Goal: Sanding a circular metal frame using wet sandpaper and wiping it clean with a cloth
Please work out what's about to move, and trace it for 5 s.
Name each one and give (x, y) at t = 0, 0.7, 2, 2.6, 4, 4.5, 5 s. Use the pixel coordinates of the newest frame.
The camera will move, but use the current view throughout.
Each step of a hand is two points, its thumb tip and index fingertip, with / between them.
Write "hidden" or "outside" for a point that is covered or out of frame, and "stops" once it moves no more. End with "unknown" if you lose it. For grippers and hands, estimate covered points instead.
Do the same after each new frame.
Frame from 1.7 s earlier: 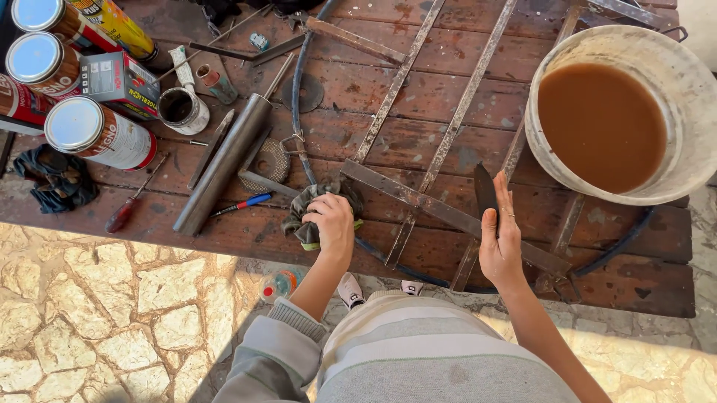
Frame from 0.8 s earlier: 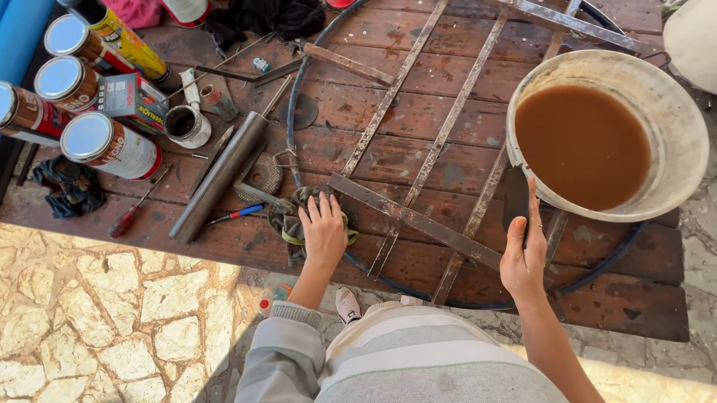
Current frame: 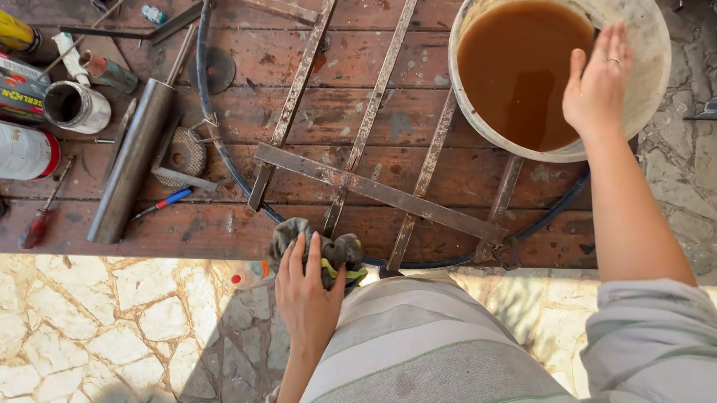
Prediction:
dark sandpaper sheet: (595, 40) (542, 94) (482, 256) (468, 256) (471, 256) stops
gray cloth with yellow-green trim: (317, 255) (359, 239) (312, 213) (302, 219) (301, 213) stops
left hand: (342, 264)/(316, 236) (416, 254)/(403, 221) (302, 203)/(289, 176) (308, 216)/(300, 186) (314, 210)/(303, 187) stops
right hand: (577, 51)/(604, 27) (548, 96)/(551, 79) (456, 272)/(481, 249) (444, 268)/(471, 249) (450, 276)/(468, 253) (445, 273)/(463, 251) (446, 270)/(465, 248)

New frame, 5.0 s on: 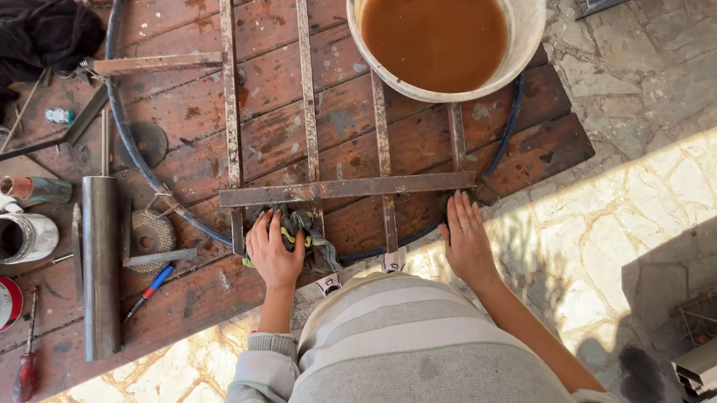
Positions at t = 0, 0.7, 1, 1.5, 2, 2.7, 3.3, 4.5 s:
dark sandpaper sheet: (456, 205) (448, 215) (544, 197) (470, 208) (475, 206) stops
right hand: (441, 232)/(448, 205) (447, 236)/(452, 209) (527, 220)/(541, 195) (449, 229)/(456, 205) (450, 224)/(459, 204) (461, 227)/(465, 204) (456, 228)/(453, 204) (463, 228)/(459, 203)

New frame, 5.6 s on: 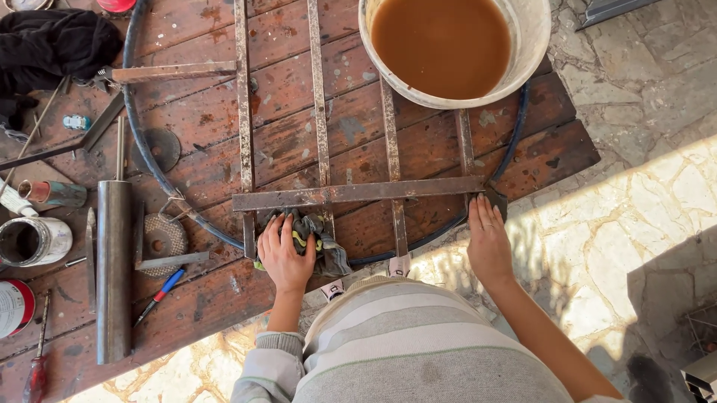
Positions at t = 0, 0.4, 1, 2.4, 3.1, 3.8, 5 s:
dark sandpaper sheet: (491, 204) (484, 213) (490, 206) (556, 235) (590, 239) (595, 218) (454, 36)
gray cloth with yellow-green trim: (301, 242) (301, 241) (301, 239) (320, 225) (446, 215) (470, 221) (307, 338)
left hand: (310, 231)/(291, 214) (309, 231)/(290, 213) (309, 231)/(290, 212) (329, 218)/(311, 199) (487, 243)/(494, 208) (492, 246)/(501, 210) (301, 363)/(274, 363)
right hand: (472, 226)/(471, 204) (475, 236)/(468, 209) (474, 231)/(466, 205) (546, 251)/(551, 223) (619, 239)/(615, 217) (621, 211)/(610, 191) (447, 48)/(448, 43)

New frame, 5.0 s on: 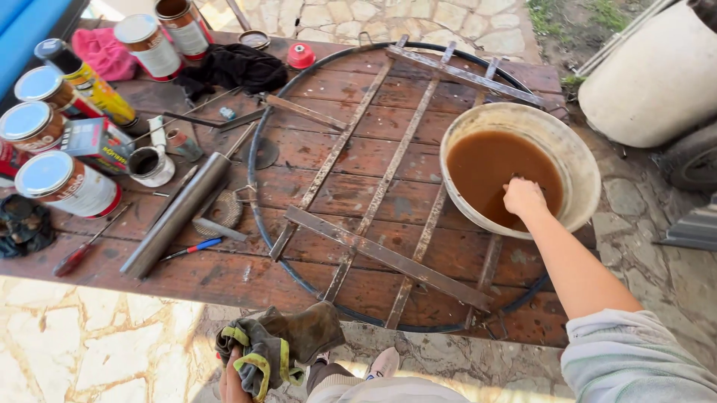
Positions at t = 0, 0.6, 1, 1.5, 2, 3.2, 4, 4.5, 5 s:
dark sandpaper sheet: (516, 181) (583, 135) (532, 229) (478, 327) (485, 328) stops
gray cloth with yellow-green trim: (274, 345) (288, 267) (294, 262) stops
left hand: (257, 363)/(237, 348) (289, 267)/(276, 256) (320, 270)/(300, 248) stops
right hand: (507, 187)/(510, 184) (572, 140)/(581, 131) (521, 214)/(535, 191) (454, 346)/(466, 320) (454, 343)/(464, 319) (455, 346)/(467, 322) (454, 349)/(466, 324) (460, 348)/(470, 324) (456, 340)/(467, 319)

